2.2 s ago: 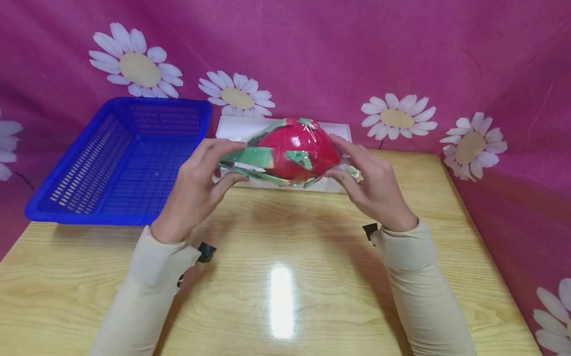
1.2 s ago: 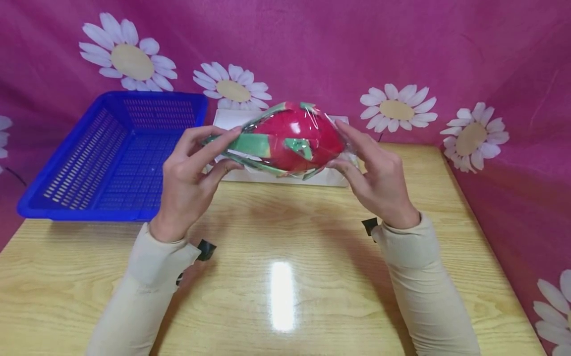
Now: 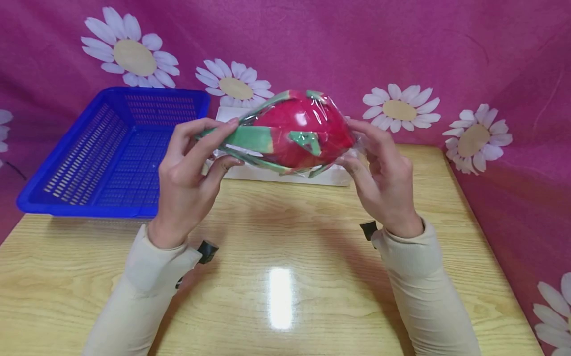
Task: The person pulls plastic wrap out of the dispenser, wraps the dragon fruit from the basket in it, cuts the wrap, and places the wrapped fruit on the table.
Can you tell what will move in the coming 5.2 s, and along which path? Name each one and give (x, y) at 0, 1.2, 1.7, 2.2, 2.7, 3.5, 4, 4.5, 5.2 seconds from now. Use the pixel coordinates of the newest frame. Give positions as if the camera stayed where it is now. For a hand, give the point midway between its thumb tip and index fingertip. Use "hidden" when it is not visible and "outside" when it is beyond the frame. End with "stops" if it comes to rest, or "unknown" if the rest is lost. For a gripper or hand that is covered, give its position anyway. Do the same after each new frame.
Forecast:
red and green dragon fruit: (288, 133) (295, 135) (296, 139) (299, 147) (299, 156) (294, 179) (295, 191) (292, 203) (288, 204)
clear plastic wrap sheet: (290, 135) (297, 138) (298, 142) (301, 150) (301, 159) (295, 181) (296, 192) (293, 200) (290, 200)
left hand: (244, 142) (241, 149) (239, 154) (236, 161) (235, 169) (234, 185) (239, 193) (241, 199) (252, 202)
right hand: (344, 141) (361, 150) (369, 156) (375, 162) (380, 171) (365, 180) (356, 190) (344, 198) (338, 196)

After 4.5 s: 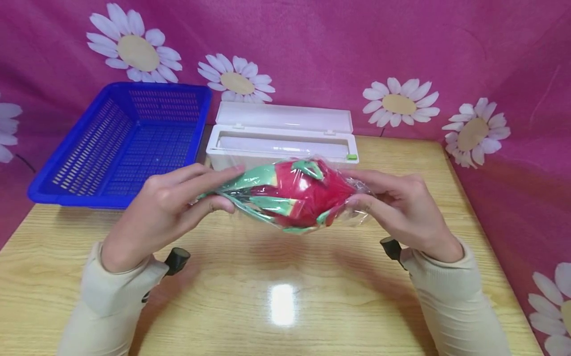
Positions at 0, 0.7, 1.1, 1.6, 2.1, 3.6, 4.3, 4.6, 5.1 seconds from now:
left hand: (242, 189) (253, 193) (256, 198) (259, 193) stops
right hand: (342, 189) (336, 188) (332, 189) (328, 188) (325, 189) (319, 193) (318, 194) (320, 194) (322, 191)

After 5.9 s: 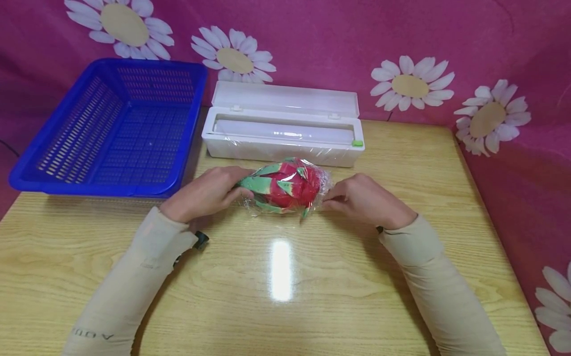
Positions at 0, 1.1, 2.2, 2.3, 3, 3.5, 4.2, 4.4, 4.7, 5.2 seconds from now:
left hand: (261, 184) (262, 183) (261, 190) (263, 192) (255, 181) (251, 179) stops
right hand: (325, 207) (330, 179) (318, 191) (318, 192) (316, 194) (319, 186) (324, 180) (325, 182) (323, 186) (317, 175)

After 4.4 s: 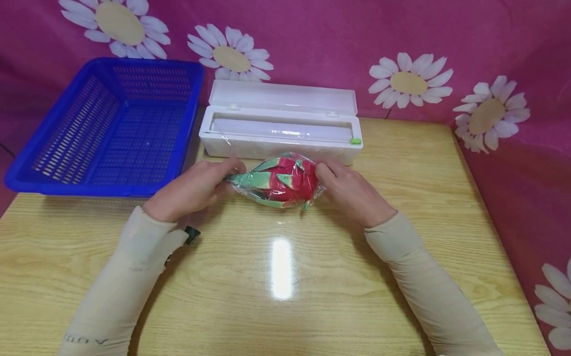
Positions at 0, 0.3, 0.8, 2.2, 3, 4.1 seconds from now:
red and green dragon fruit: (280, 181) (282, 180) (283, 181) (290, 161) (290, 156) (289, 135)
clear plastic wrap sheet: (280, 173) (282, 173) (283, 174) (290, 160) (290, 156) (287, 137)
left hand: (245, 179) (247, 177) (247, 176) (241, 152) (236, 147) (223, 124)
right hand: (323, 181) (321, 185) (315, 174) (332, 162) (337, 157) (343, 138)

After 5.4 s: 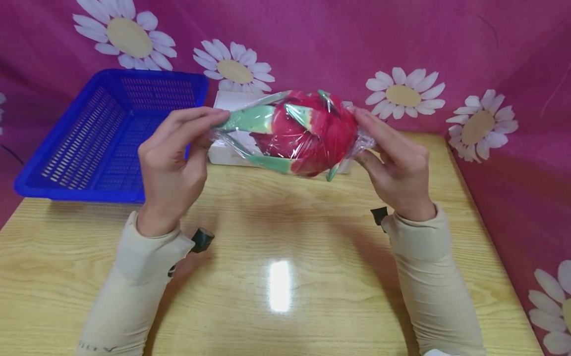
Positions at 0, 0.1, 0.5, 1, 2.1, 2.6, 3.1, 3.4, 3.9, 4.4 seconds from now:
red and green dragon fruit: (296, 133) (296, 133) (298, 133) (299, 136) (300, 155) (302, 160) (303, 156) (301, 155) (298, 152) (295, 155)
clear plastic wrap sheet: (294, 135) (294, 135) (295, 135) (296, 139) (297, 158) (300, 162) (302, 158) (300, 157) stops
left hand: (222, 121) (222, 120) (216, 120) (201, 127) (178, 142) (183, 149) (197, 140) (198, 142) (213, 148) (235, 180)
right hand: (352, 137) (353, 136) (357, 138) (364, 138) (388, 153) (395, 165) (395, 160) (390, 160) (385, 152) (377, 154)

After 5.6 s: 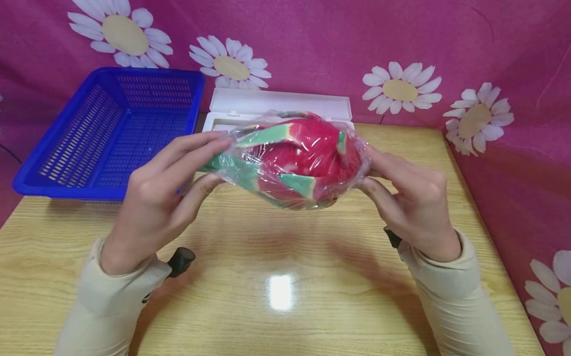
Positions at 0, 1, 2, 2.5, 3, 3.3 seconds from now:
left hand: (233, 160) (241, 164) (245, 176) (249, 177) (246, 171) (245, 171)

